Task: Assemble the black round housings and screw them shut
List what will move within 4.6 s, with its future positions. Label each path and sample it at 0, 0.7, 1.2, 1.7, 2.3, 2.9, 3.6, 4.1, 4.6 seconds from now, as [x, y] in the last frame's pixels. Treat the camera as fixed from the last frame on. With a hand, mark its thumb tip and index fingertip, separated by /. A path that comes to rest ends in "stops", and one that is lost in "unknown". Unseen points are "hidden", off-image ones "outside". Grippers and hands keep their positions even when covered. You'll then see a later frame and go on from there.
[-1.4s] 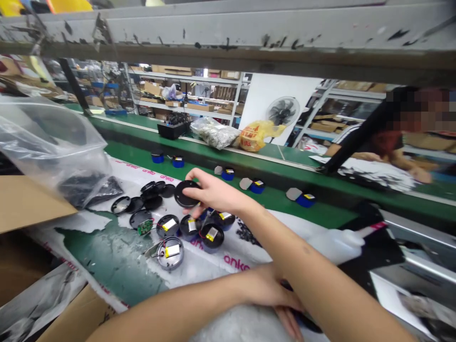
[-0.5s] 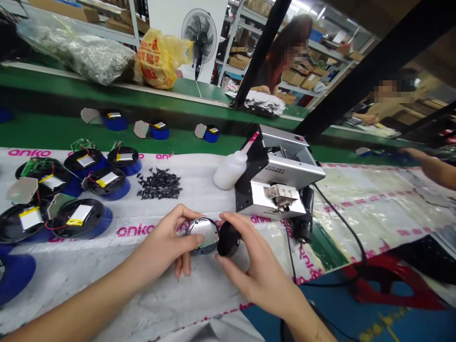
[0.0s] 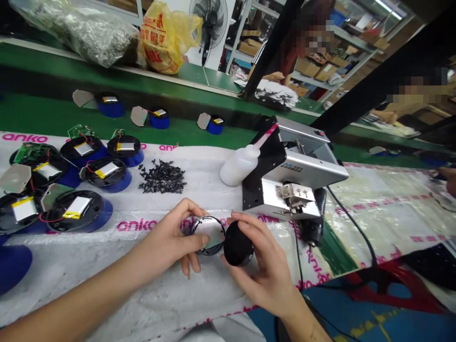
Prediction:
black round lid: [239, 243] [206, 237] [208, 237] [222, 248] [216, 241] [211, 238] [198, 223] [206, 233] [207, 233]
blue and black round housing: [207, 235] [192, 236] [188, 231] [207, 242] [201, 236] [196, 233] [210, 234] [199, 229] [199, 229]
black electric screwdriver: [313, 219] [313, 219] [313, 219] [313, 219] [313, 219] [313, 219] [313, 219] [394, 217] outside
left hand: [214, 233]/[202, 220] [198, 231]/[198, 223] [200, 249]/[199, 226] [223, 260]/[219, 234] [214, 259]/[216, 228] [209, 254]/[211, 227] [205, 214]/[197, 211] [223, 226]/[207, 214] [228, 226]/[211, 213]
right hand: [234, 253]/[236, 222] [214, 258]/[193, 214] [216, 249]/[193, 215] [232, 261]/[219, 227] [229, 255]/[211, 224] [221, 248]/[203, 219] [356, 217]/[372, 201] [420, 227]/[369, 199] outside

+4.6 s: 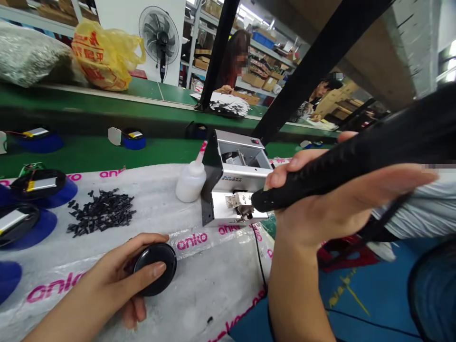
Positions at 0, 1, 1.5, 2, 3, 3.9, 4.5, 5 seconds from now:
black round lid: [155, 269] [153, 268] [149, 271] [151, 270] [173, 269] [170, 272] [177, 276] [168, 282]
blue and black round housing: [144, 266] [138, 268] [132, 272] [135, 271] [153, 275] [147, 275] [154, 277] [145, 282]
black electric screwdriver: [356, 157] [262, 280] hidden hidden hidden hidden [334, 209] hidden
left hand: [173, 257]/[165, 239] [170, 262]/[173, 246] [166, 262]/[172, 254] [169, 260]/[174, 245] [181, 300]/[185, 244] [168, 292]/[181, 239] [177, 310]/[183, 251] [174, 319]/[182, 258]

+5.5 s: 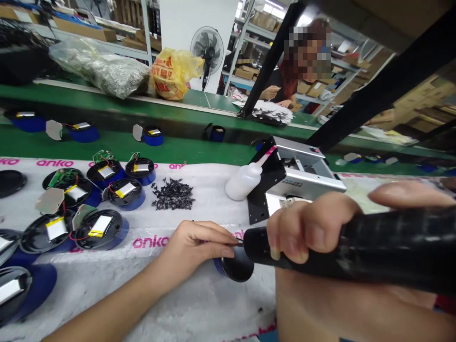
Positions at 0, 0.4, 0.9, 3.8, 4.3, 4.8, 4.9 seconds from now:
black electric screwdriver: [354, 232] [349, 255] [349, 265] hidden hidden [323, 238] [323, 238]
blue and black round housing: hidden hidden hidden hidden [215, 245] [226, 261] [226, 261]
left hand: [237, 250]/[243, 247] [230, 238]/[238, 241] [225, 235]/[231, 234] unknown

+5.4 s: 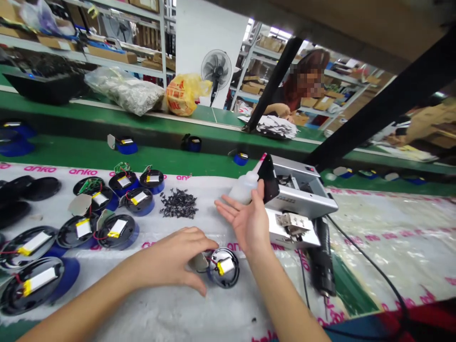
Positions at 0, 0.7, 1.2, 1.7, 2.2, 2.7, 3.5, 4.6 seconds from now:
white glue bottle with pink nozzle: [244, 189] [244, 189] [235, 199] [358, 271] [328, 286] [335, 286] [243, 203] [243, 203]
left hand: [211, 297]/[219, 253] [150, 201]/[156, 203] [185, 217]/[192, 215] [188, 218]/[193, 220] [194, 221]/[192, 221] [194, 221]/[193, 222] [190, 212]/[192, 214] [208, 232]/[203, 242]
right hand: [250, 188]/[256, 184] [249, 186]/[249, 183] [255, 183]/[250, 185] [371, 279]/[399, 233] [316, 281]/[328, 245] [334, 282]/[341, 239] [246, 210]/[229, 213] [219, 244]/[208, 240]

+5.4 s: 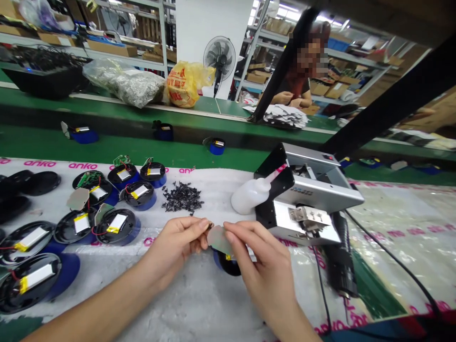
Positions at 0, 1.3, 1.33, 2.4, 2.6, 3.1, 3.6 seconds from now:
blue and black round housing: [228, 259] [226, 247] [226, 246] [226, 249] [222, 250] [222, 249] [226, 252]
small black plastic button: [211, 226] [245, 243] [245, 243] hidden hidden hidden hidden
left hand: [215, 220]/[210, 239] [231, 265]/[233, 249] [231, 266]/[231, 251] [229, 250]/[232, 233] [232, 278]/[234, 236] [233, 279]/[236, 239] [232, 246]/[234, 233]
right hand: [233, 234]/[221, 228] [245, 270]/[242, 244] [245, 270]/[242, 244] [237, 262]/[219, 245] [236, 259]/[219, 244] [240, 260]/[221, 248] [238, 259]/[223, 248]

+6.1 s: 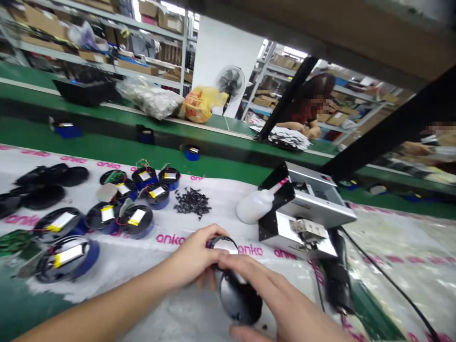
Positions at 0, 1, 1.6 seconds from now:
black round lid: [240, 296] [251, 263] [231, 254]
right hand: [240, 330]/[220, 274] [244, 282]/[252, 244] [232, 273]/[226, 234]

